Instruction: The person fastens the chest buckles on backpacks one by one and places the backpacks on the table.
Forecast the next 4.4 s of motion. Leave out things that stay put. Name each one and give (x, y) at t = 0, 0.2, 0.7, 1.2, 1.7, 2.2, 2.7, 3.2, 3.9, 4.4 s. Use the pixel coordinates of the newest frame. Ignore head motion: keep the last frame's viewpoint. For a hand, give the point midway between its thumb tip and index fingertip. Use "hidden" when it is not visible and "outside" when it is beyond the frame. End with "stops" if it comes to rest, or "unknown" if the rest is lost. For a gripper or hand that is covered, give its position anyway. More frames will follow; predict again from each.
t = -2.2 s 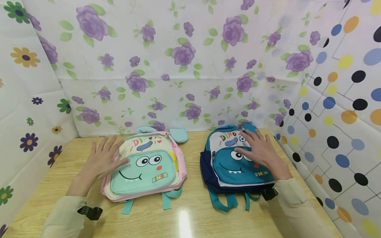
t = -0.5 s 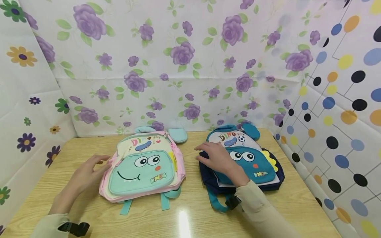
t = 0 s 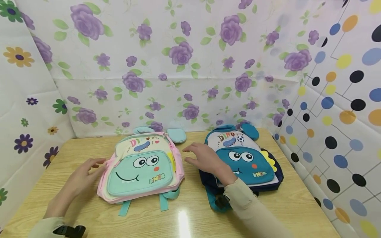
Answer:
pink and mint dinosaur backpack: (142, 167) (142, 167) (142, 167) (142, 167) (142, 167) (141, 167) (139, 165) (138, 164) (137, 161) (135, 160)
left hand: (106, 161) (105, 162) (104, 164) (106, 164) (109, 165) (111, 164) (110, 162) (109, 158) (106, 153) (104, 149)
right hand: (182, 154) (178, 155) (171, 158) (164, 161) (163, 163) (163, 163) (163, 164) (161, 166) (158, 170) (157, 170)

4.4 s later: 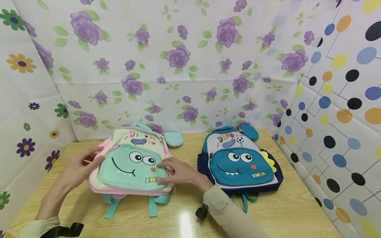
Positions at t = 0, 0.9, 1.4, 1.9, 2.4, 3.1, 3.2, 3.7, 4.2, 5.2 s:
pink and mint dinosaur backpack: (135, 161) (133, 158) (132, 157) (132, 155) (134, 155) (138, 154) (138, 155) (141, 154) (143, 154) (150, 155)
left hand: (104, 152) (108, 143) (113, 139) (120, 133) (127, 129) (139, 125) (142, 124) (150, 124) (155, 123) (162, 123)
right hand: (156, 172) (153, 173) (152, 172) (151, 172) (150, 172) (147, 172) (146, 172) (150, 171) (162, 155) (169, 134)

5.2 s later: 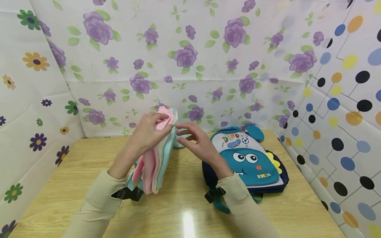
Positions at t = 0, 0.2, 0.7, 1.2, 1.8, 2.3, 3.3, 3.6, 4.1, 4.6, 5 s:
pink and mint dinosaur backpack: (157, 153) (158, 153) (164, 152) (167, 152) (170, 152) (173, 152) (172, 155) (171, 157) (167, 160) (161, 162) (157, 163)
left hand: (169, 121) (173, 123) (176, 126) (176, 131) (147, 131) (137, 142) (140, 159) (140, 161) (136, 162) (131, 162) (127, 162)
right hand: (175, 132) (176, 131) (181, 129) (183, 129) (189, 131) (195, 131) (197, 141) (197, 143) (195, 150) (190, 157) (186, 162)

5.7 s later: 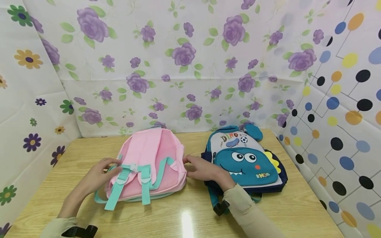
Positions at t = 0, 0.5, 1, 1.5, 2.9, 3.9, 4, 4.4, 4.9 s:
left hand: (121, 164) (121, 164) (123, 162) (127, 162) (134, 167) stops
right hand: (180, 167) (182, 167) (183, 159) (173, 160) (145, 166) (136, 168) stops

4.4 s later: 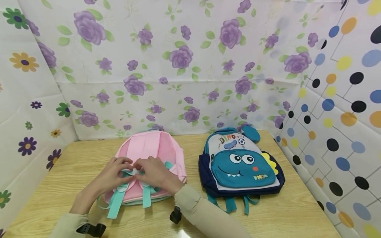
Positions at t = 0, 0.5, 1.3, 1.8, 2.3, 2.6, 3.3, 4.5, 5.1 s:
left hand: (134, 173) (133, 173) (131, 171) (134, 169) (134, 170) (135, 170) (138, 170) (151, 164) (160, 162)
right hand: (133, 170) (134, 168) (140, 167) (142, 168) (141, 167) (141, 167) (140, 168) (162, 159) (179, 154)

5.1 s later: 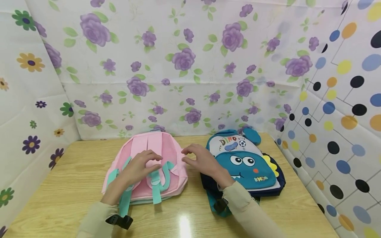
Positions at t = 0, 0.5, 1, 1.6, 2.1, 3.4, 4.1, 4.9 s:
teal and navy dinosaur backpack: (241, 165) (241, 165) (241, 165) (241, 165) (241, 165) (242, 164) (244, 164) (249, 163)
left hand: (161, 162) (169, 162) (177, 162) (190, 162) (201, 163) (215, 170) (216, 172) (221, 173)
right hand: (180, 155) (195, 154) (209, 153) (228, 153) (242, 155) (263, 159) (264, 158) (271, 152)

